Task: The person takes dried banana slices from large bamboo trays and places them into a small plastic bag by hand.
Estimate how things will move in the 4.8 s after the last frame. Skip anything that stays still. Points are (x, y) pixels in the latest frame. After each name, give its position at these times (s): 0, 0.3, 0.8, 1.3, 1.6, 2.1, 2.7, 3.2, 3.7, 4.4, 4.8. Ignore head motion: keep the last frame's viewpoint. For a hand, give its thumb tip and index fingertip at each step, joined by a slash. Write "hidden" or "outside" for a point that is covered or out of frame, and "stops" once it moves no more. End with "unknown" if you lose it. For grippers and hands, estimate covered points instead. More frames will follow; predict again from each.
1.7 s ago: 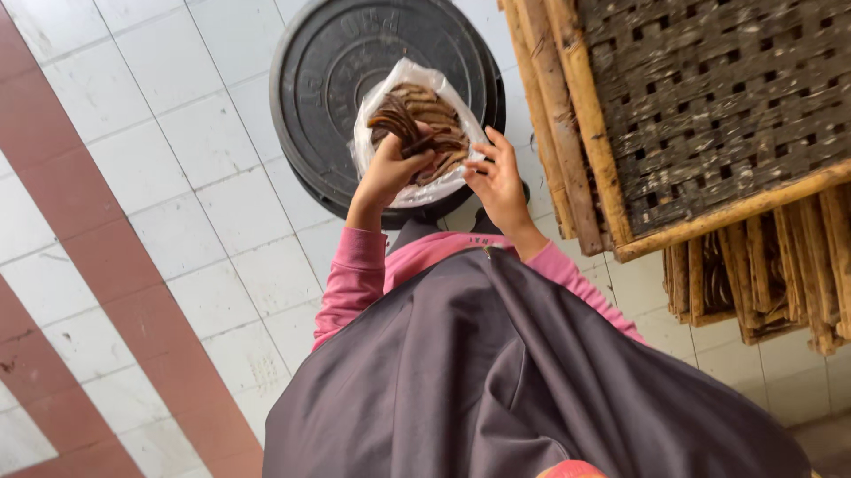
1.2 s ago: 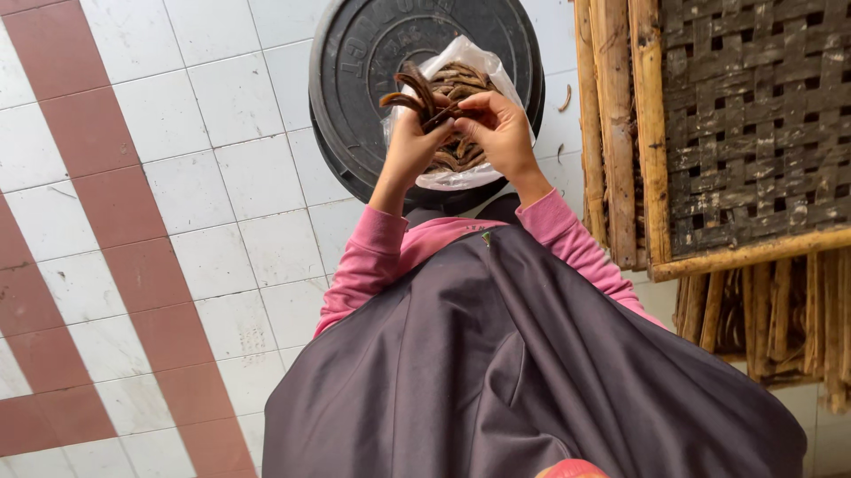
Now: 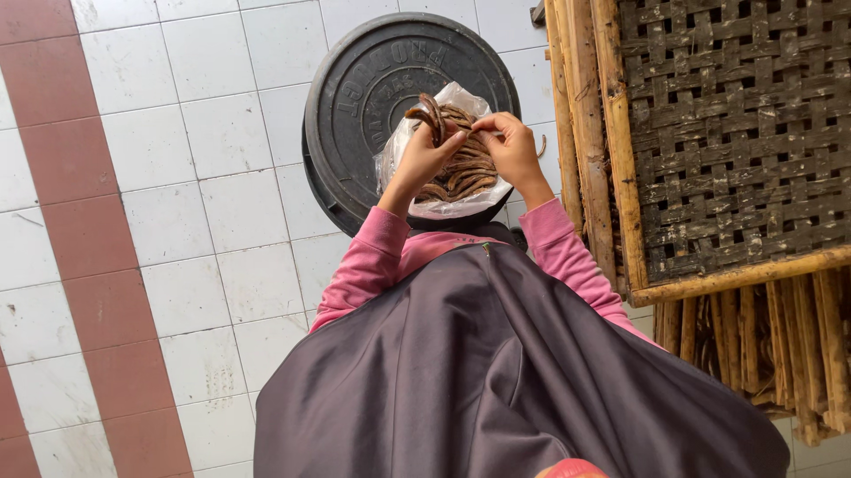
bunch of dried banana slices: (429, 117) (422, 109) (429, 119) (408, 104) (426, 109) (459, 106) (452, 117) (463, 117) (452, 115) (451, 133) hidden
left hand: (458, 134)/(455, 130) (443, 127)/(442, 115) (457, 141)/(445, 123) (429, 112)/(428, 106) (442, 121)/(440, 112) (454, 122)/(452, 110) (446, 131)/(452, 116) (461, 130)/(459, 123) (454, 136)/(453, 123) (449, 154)/(439, 124) (440, 148)/(428, 130)
right hand: (479, 134)/(474, 128) (477, 147)/(474, 147) (469, 126)/(470, 110) (468, 131)/(465, 126) (473, 141)/(466, 141) (471, 150)/(459, 149) (470, 121)/(467, 119) (470, 139)/(468, 138) (458, 130)/(459, 115) (462, 145)/(456, 136) (443, 142)/(453, 114)

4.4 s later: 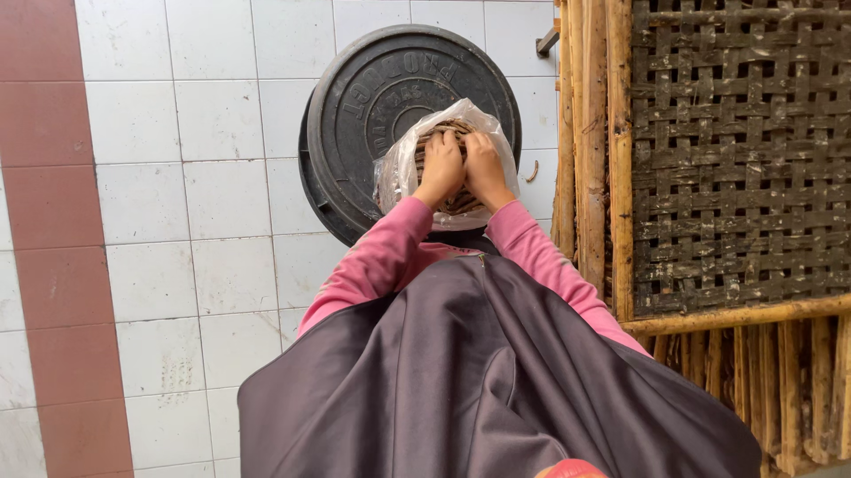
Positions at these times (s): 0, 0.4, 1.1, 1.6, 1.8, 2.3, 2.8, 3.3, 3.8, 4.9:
white translucent plastic bag: (448, 166) (444, 159) (444, 152) (435, 161) (436, 170) (451, 170) (440, 173) (441, 158) (443, 157) (417, 173)
left hand: (455, 159)/(448, 128) (447, 151)/(436, 131) (443, 192)/(435, 170) (436, 174)/(426, 155) (436, 165)/(422, 140) (456, 121)/(455, 90) (453, 146)/(458, 133) (426, 143)/(406, 96) (393, 189)/(377, 152) (491, 216)/(496, 176)
right hand: (468, 152)/(464, 141) (450, 145)/(464, 119) (441, 151)/(454, 125) (438, 157)/(452, 131) (438, 158)/(451, 130) (429, 144)/(447, 115) (422, 134)/(441, 107) (413, 137)/(432, 110) (452, 154)/(443, 150) (774, 269)/(771, 254)

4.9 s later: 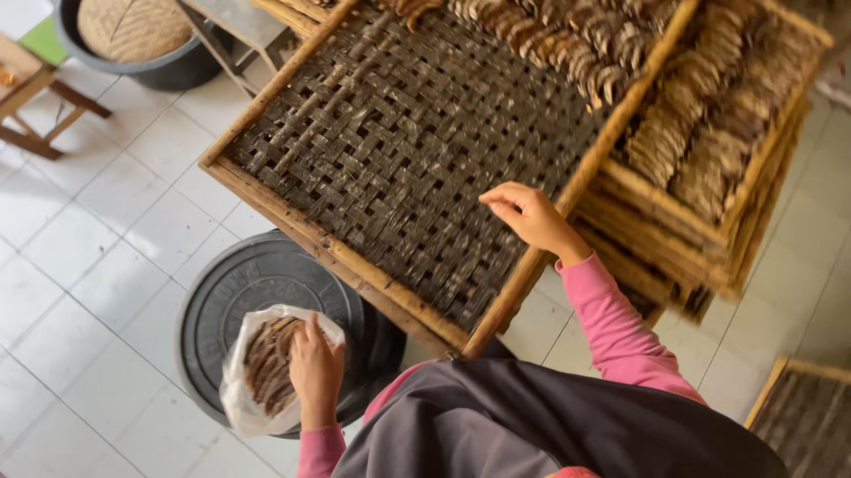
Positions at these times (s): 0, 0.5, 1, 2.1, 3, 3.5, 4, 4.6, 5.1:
white translucent plastic bag: (277, 368) (310, 283) stops
bunch of dried banana slices: (415, 9) (415, 9) outside outside (377, 130) (355, 191) (318, 261) (294, 298) (278, 302)
left hand: (341, 344)/(314, 319) (468, 222)/(445, 201) (471, 217)/(447, 198) (409, 14)/outside (371, 129)/(373, 118) (337, 208)/(351, 190) (330, 265)/(320, 247) (305, 301)/(293, 293) (295, 306)/(280, 295)
right hand: (491, 206)/(481, 200) (429, 53)/(436, 25) (402, 24)/(403, 9) outside outside (387, 197)/(376, 192) (334, 250)/(329, 234) (330, 276)/(315, 272) (341, 306)/(335, 309)

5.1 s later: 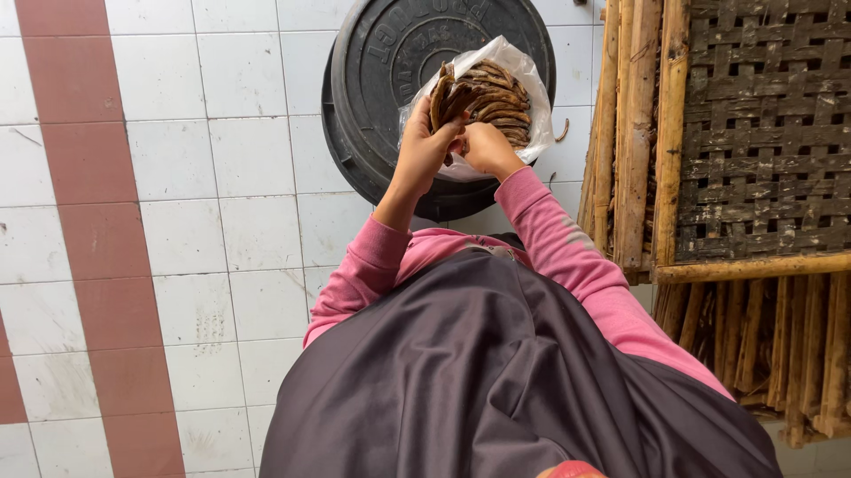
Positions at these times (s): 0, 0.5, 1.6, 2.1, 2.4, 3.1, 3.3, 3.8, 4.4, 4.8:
bunch of dried banana slices: (448, 101) (468, 94) (446, 104) (451, 101) (430, 89) (440, 100) (446, 105) (435, 91) (440, 92) (442, 94)
left hand: (458, 120)/(454, 95) (476, 111)/(473, 95) (445, 111)/(441, 95) (459, 116)/(458, 104) (440, 101)/(437, 94) (445, 111)/(441, 100) (450, 114)/(446, 99) (436, 102)/(434, 90) (441, 104)/(438, 92) (443, 105)/(439, 92)
right hand: (468, 153)/(461, 150) (440, 160)/(438, 158) (449, 143)/(459, 139) (470, 123)/(472, 98) (483, 99)/(484, 93) (459, 138)/(454, 135) (460, 134)/(457, 113) (460, 116)/(462, 113) (453, 132)/(452, 131) (452, 131)/(451, 128)

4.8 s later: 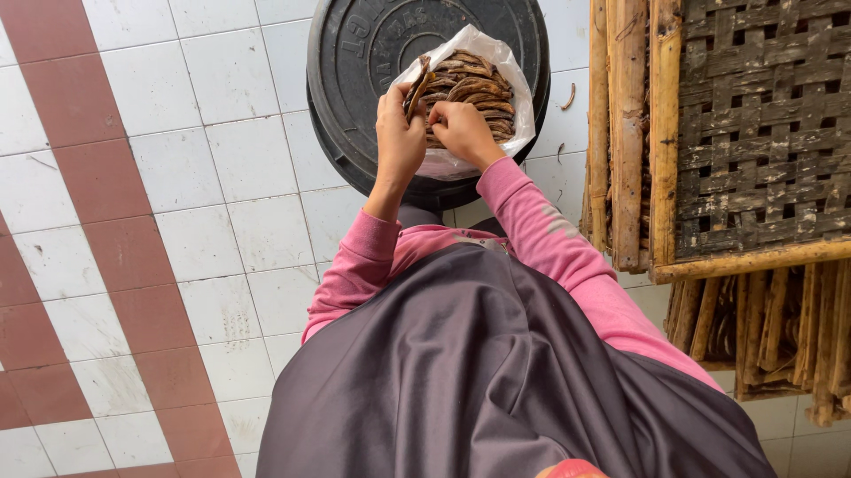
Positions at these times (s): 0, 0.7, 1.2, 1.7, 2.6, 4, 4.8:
left hand: (419, 100)/(413, 88) (415, 98)/(420, 86) (409, 93)/(410, 80) (426, 100)/(429, 83) (412, 110)/(364, 75) (377, 110)/(374, 75) (408, 85)/(409, 40)
right hand: (435, 125)/(433, 122) (445, 85)/(450, 82) (435, 111)/(435, 108) (437, 97)/(431, 93) (433, 114)/(434, 102) (421, 95)/(418, 92) (423, 105)/(415, 77)

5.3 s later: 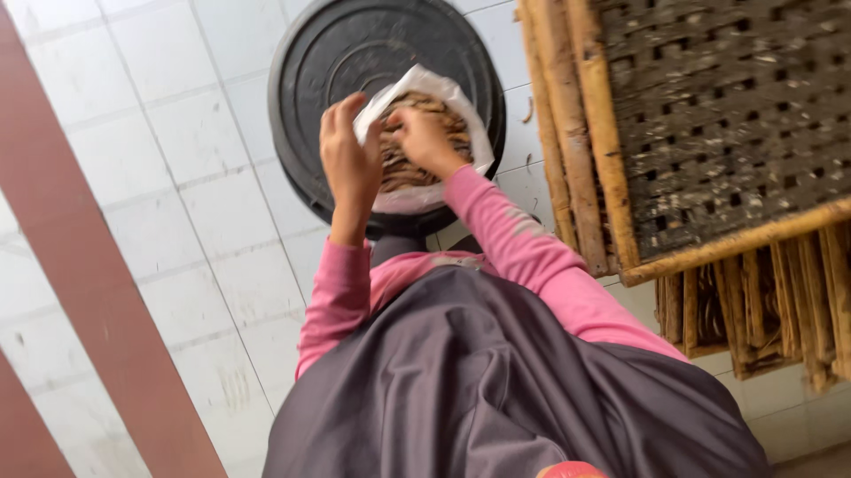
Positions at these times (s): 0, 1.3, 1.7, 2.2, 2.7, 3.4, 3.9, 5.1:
bunch of dried banana slices: hidden outside outside outside outside outside (773, 149) (683, 178)
left hand: (375, 121)/(361, 98) (700, 230)/(709, 209) (756, 221)/(765, 200) (783, 214)/(797, 193) (794, 214)/(810, 193) (832, 186)/(832, 165) (752, 141)/(757, 123) (682, 171)/(677, 157)
right hand: (397, 130)/(395, 124) outside outside outside outside outside outside outside

